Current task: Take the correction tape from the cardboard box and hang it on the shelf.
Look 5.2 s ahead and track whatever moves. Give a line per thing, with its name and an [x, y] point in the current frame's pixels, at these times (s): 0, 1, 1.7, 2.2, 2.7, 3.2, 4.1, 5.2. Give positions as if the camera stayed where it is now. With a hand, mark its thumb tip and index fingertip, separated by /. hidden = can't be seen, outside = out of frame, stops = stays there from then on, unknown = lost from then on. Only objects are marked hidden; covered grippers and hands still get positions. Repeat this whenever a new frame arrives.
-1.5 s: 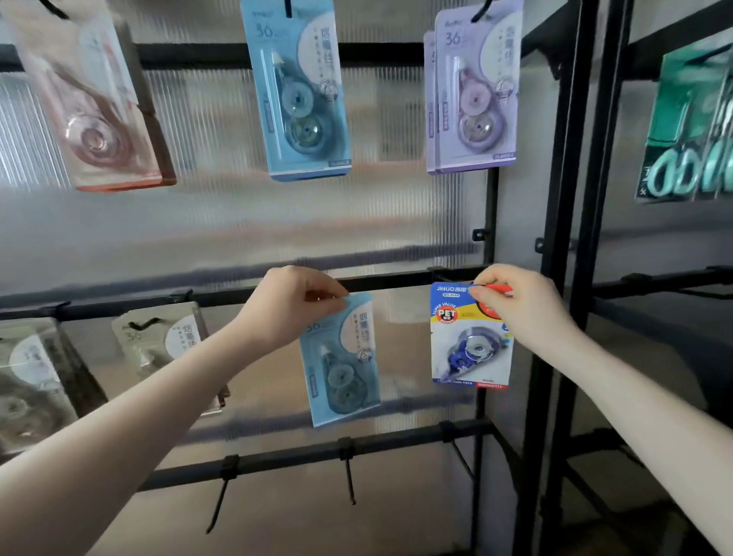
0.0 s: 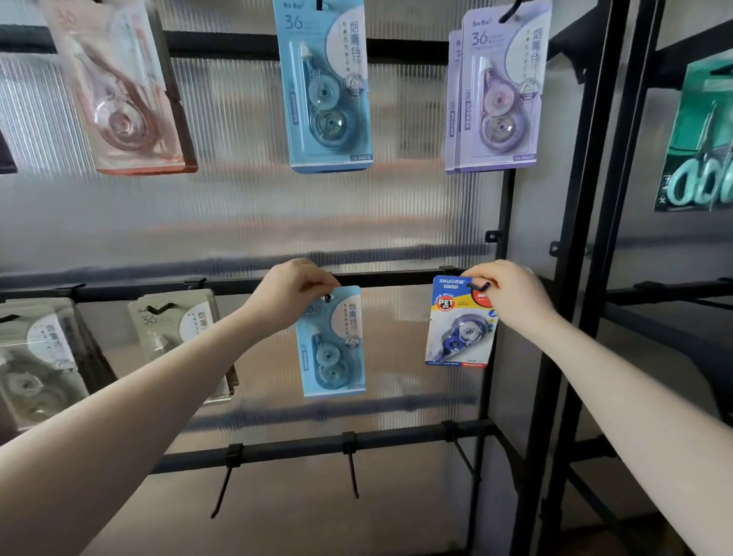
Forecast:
left hand: [325, 280]/[336, 281] [282, 349]/[288, 297] outside outside outside outside outside outside
right hand: [485, 277]/[464, 274] [437, 337]/[432, 306] outside/[303, 552] outside outside outside outside outside

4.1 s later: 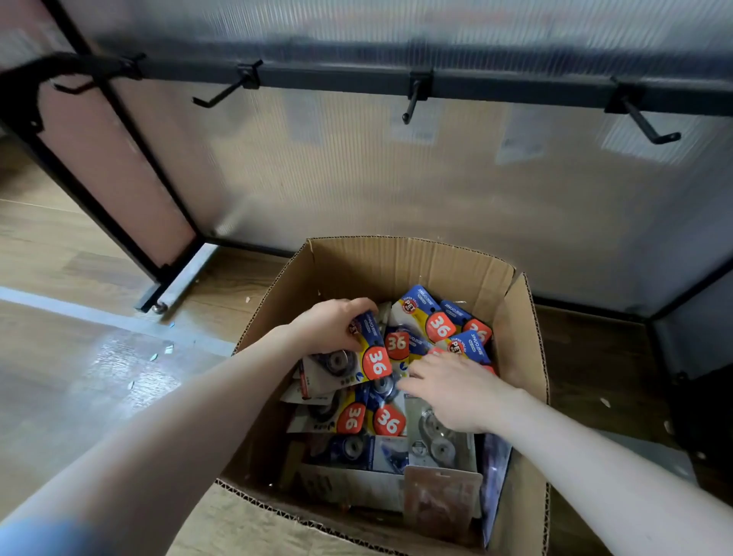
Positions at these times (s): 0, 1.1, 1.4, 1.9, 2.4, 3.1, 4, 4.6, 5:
blue-yellow PET correction tape pack: [346, 359] [366, 334] [379, 296] outside hidden hidden hidden hidden hidden
pink correction tape pack: [441, 502] [451, 402] [490, 334] outside hidden hidden hidden hidden hidden
left hand: [363, 346]/[376, 306] [375, 298]/[367, 298] [373, 245]/[363, 251] outside unknown
right hand: [429, 391]/[398, 378] [457, 354]/[464, 359] [493, 293]/[497, 302] outside unknown

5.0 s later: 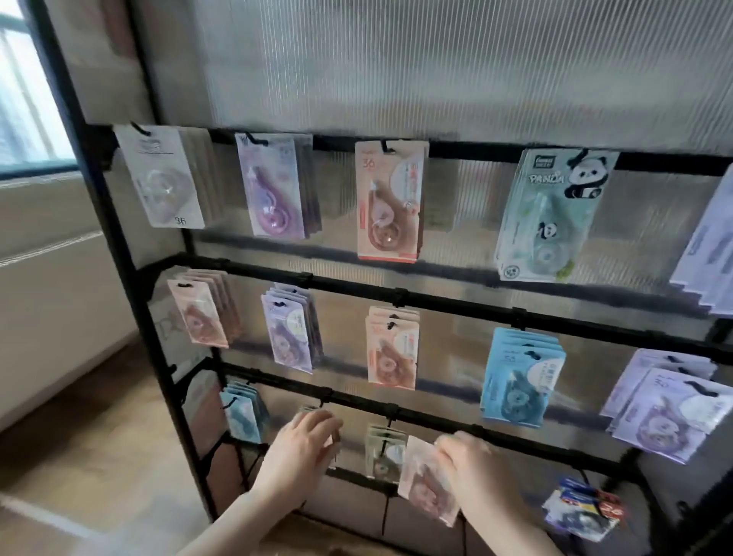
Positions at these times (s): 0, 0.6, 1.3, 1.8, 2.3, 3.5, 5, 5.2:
pink correction tape pack: [429, 480] [396, 363] [387, 359] [389, 357] stops
left hand: [336, 446]/[341, 430] [328, 385]/[327, 367] [327, 387]/[328, 365] [305, 403]/[309, 380] [309, 428]/[316, 391] outside outside outside
right hand: [439, 479]/[450, 477] [398, 333]/[395, 326] [386, 324]/[380, 308] [402, 354]/[399, 329] [409, 395]/[427, 364] outside outside outside

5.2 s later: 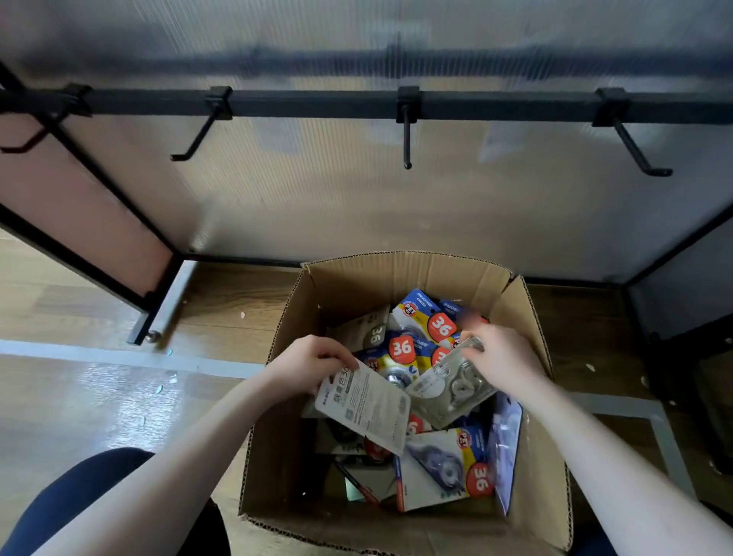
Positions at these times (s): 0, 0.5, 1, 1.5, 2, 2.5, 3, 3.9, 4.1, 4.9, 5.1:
light blue correction tape pack: [364, 406] [365, 396] [351, 349] [330, 296] [281, 159] hidden hidden hidden hidden hidden hidden
khaki correction tape pack: [452, 386] [441, 404] [426, 384] [468, 285] [466, 166] hidden hidden hidden hidden hidden hidden
left hand: [335, 362]/[358, 370] [328, 369]/[349, 356] [342, 325]/[345, 318] [329, 241]/[315, 237] [274, 97]/[271, 99] unknown
right hand: [461, 343]/[458, 335] [455, 364]/[434, 351] [443, 363]/[437, 364] [477, 266]/[476, 260] [493, 122]/[494, 100] unknown

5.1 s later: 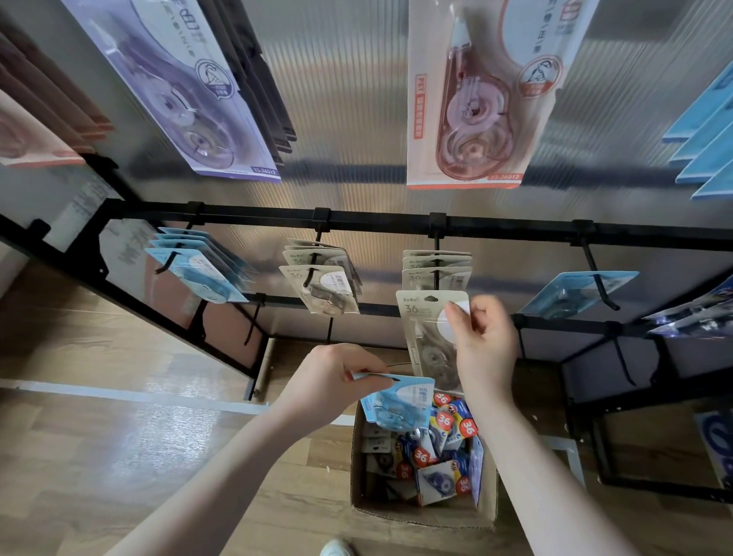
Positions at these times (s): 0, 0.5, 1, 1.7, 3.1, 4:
light blue correction tape pack: [397, 402] [388, 407] [403, 398] [617, 383] [592, 323] [586, 295]
khaki correction tape pack: [435, 339] [439, 336] [438, 299] stops
left hand: [388, 375]/[389, 368] [380, 378]/[382, 373] [394, 372]/[394, 368] [627, 361]/[619, 352] [597, 288]/[592, 280] [504, 351]/[491, 317]
right hand: [449, 306]/[454, 308] [457, 297]/[447, 277] [472, 296]/[476, 276] [686, 375]/[683, 351] [646, 376]/[650, 348] [589, 390]/[599, 365]

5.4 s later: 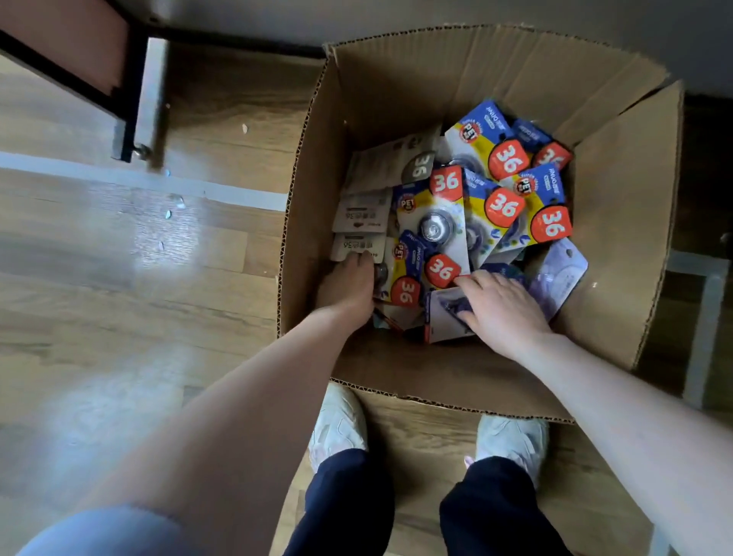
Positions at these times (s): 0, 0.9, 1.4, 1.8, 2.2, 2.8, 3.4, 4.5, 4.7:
light blue correction tape pack: [359, 249] [357, 256] [355, 253] [356, 251] [357, 247] [375, 236] hidden hidden hidden
blue-yellow PET correction tape pack: [460, 312] [475, 319] [492, 326] [475, 319] [469, 315] [505, 294] outside hidden hidden
left hand: [368, 294]/[367, 255] [353, 270]/[361, 237] [342, 265]/[351, 254] [345, 261]/[353, 252] [356, 249]/[355, 250] [357, 208]/[347, 217] unknown
right hand: [456, 307]/[456, 274] [471, 319]/[482, 303] [511, 302]/[500, 291] [500, 302]/[496, 302] [528, 303]/[514, 303] [555, 264]/[537, 250] unknown

